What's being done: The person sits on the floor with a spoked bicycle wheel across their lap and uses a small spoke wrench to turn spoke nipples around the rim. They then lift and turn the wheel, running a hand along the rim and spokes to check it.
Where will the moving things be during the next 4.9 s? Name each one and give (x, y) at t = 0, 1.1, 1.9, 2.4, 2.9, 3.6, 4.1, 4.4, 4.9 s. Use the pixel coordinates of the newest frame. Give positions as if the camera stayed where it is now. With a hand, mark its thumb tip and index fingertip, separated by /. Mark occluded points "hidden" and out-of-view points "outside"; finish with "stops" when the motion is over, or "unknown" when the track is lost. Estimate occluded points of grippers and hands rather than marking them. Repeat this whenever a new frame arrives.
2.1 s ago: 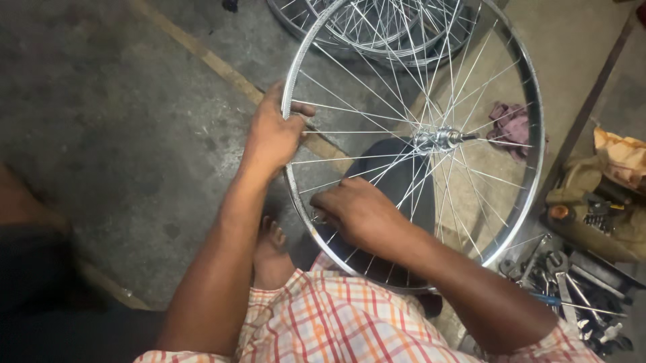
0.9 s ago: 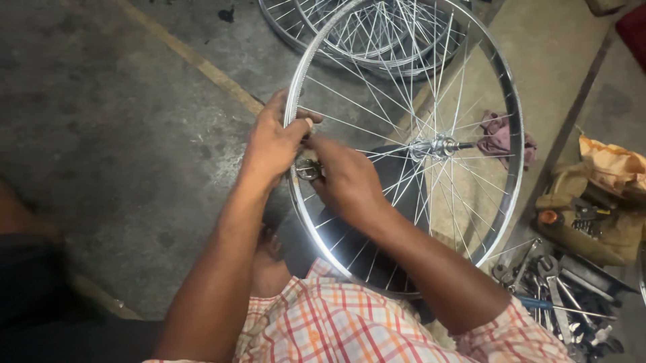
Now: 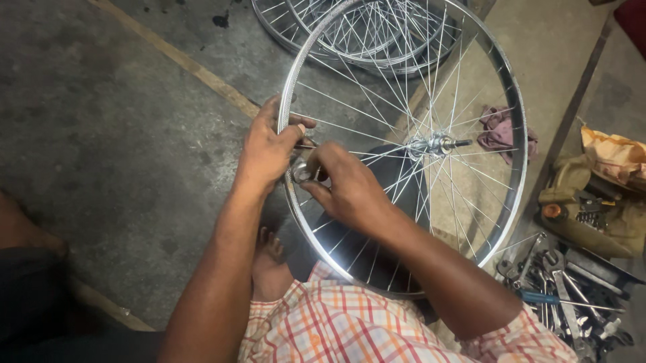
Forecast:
right hand: (305, 189)/(312, 167) (308, 182)/(311, 149) (301, 196)/(300, 160) (303, 187)/(301, 162) (304, 182)/(312, 157) (301, 191)/(307, 173) (321, 170)/(321, 163) (301, 175)/(301, 163) (318, 188)/(311, 174)

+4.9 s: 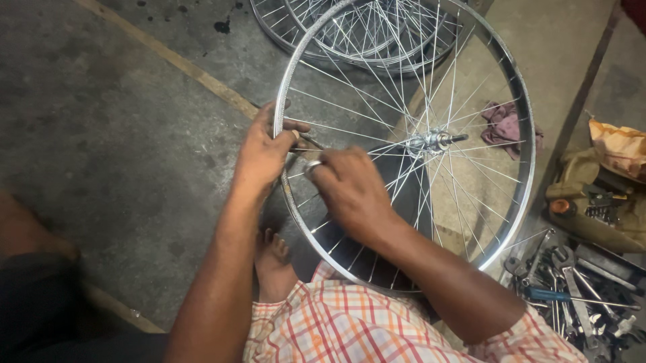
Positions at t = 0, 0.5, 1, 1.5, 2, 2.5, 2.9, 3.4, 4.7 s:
small round metal spoke wrench: (313, 166) (304, 197) (294, 210) (294, 211) (294, 211) (295, 211) stops
left hand: (292, 135)/(288, 100) (282, 140)/(280, 105) stops
right hand: (320, 188)/(312, 175) (306, 200)/(297, 190) (302, 209)/(295, 194) (301, 216)/(294, 193) (302, 217)/(294, 191) (302, 211)/(296, 193) (301, 214)/(303, 187) (306, 220)/(304, 203) (304, 217)/(303, 204)

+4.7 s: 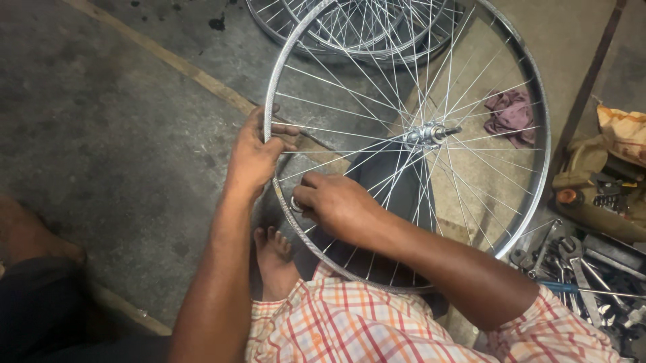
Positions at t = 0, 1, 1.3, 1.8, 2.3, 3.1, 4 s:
silver spoked bicycle wheel: (418, 136) (416, 136) (416, 135) (419, 134) (418, 134) (396, 131) (423, 133)
small round metal spoke wrench: (298, 204) (297, 205) (295, 205) (308, 214) (320, 222) hidden (300, 199)
left hand: (279, 140)/(277, 104) (279, 139)/(276, 101) (278, 140)/(276, 101) (279, 140)/(278, 102) (290, 123)/(279, 98) (265, 110)/(252, 102) (286, 106)/(274, 86)
right hand: (305, 214)/(304, 201) (308, 213)/(296, 192) (301, 211)/(288, 189) (347, 214)/(336, 198) (323, 219)/(316, 210) (295, 218)/(282, 198) (306, 200)/(297, 185)

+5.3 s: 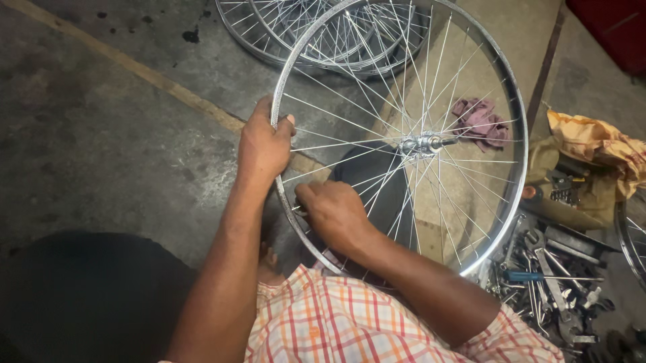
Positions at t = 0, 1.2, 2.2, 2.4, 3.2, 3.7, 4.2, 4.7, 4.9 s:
small round metal spoke wrench: (300, 210) (300, 205) (278, 156) (280, 167) (289, 208) (288, 207) (287, 211) (287, 208) (282, 212)
left hand: (288, 119)/(279, 98) (287, 121)/(274, 97) (285, 122)/(277, 104) (285, 129)/(276, 100) (267, 143)/(265, 113) stops
right hand: (304, 212)/(305, 200) (306, 205)/(296, 188) (284, 187)/(279, 169) (302, 171)/(304, 161) (297, 217)/(298, 196) (296, 216)/(297, 195) (296, 216)/(293, 193) (294, 214)/(292, 194) (289, 213)/(284, 197)

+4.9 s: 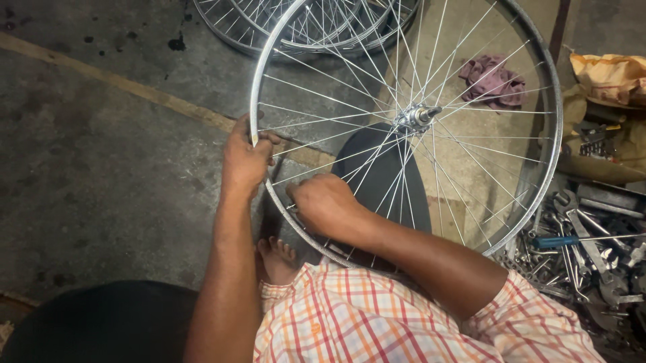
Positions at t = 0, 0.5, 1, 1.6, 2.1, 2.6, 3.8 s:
right hand: (301, 208)/(294, 193) (305, 208)/(296, 190) (299, 209)/(303, 196) (300, 207)/(299, 193) (311, 212)/(304, 193) (311, 212)/(304, 193) (304, 204)/(308, 196)

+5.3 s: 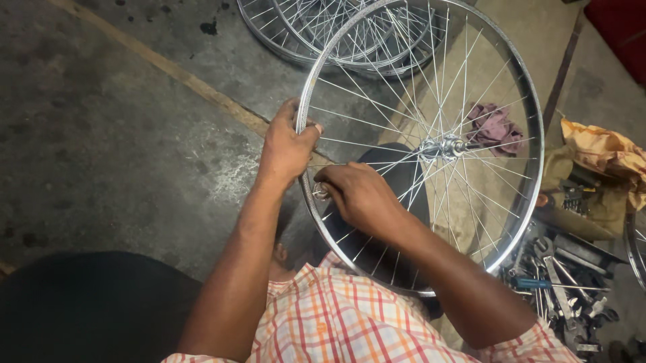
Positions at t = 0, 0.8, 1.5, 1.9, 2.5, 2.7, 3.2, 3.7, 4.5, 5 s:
small round metal spoke wrench: (321, 192) (322, 190) (321, 189) (309, 185) (310, 208) (311, 216) (311, 217) (310, 219) (314, 178) (301, 190)
left hand: (319, 125)/(308, 97) (319, 127)/(307, 98) (320, 125)/(308, 97) (306, 129)/(297, 101) (301, 129)/(296, 107) (300, 129)/(295, 105) (304, 130)/(299, 103) (304, 127)/(293, 98) (285, 99)/(297, 103) (281, 96)/(295, 108)
right hand: (325, 188)/(321, 178) (326, 209)/(320, 179) (321, 197)/(319, 179) (312, 186)/(319, 178) (318, 212)/(313, 203) (310, 214)/(305, 204) (313, 219)/(312, 211) (318, 221)/(318, 217) (318, 194)/(310, 186) (303, 187)/(305, 184)

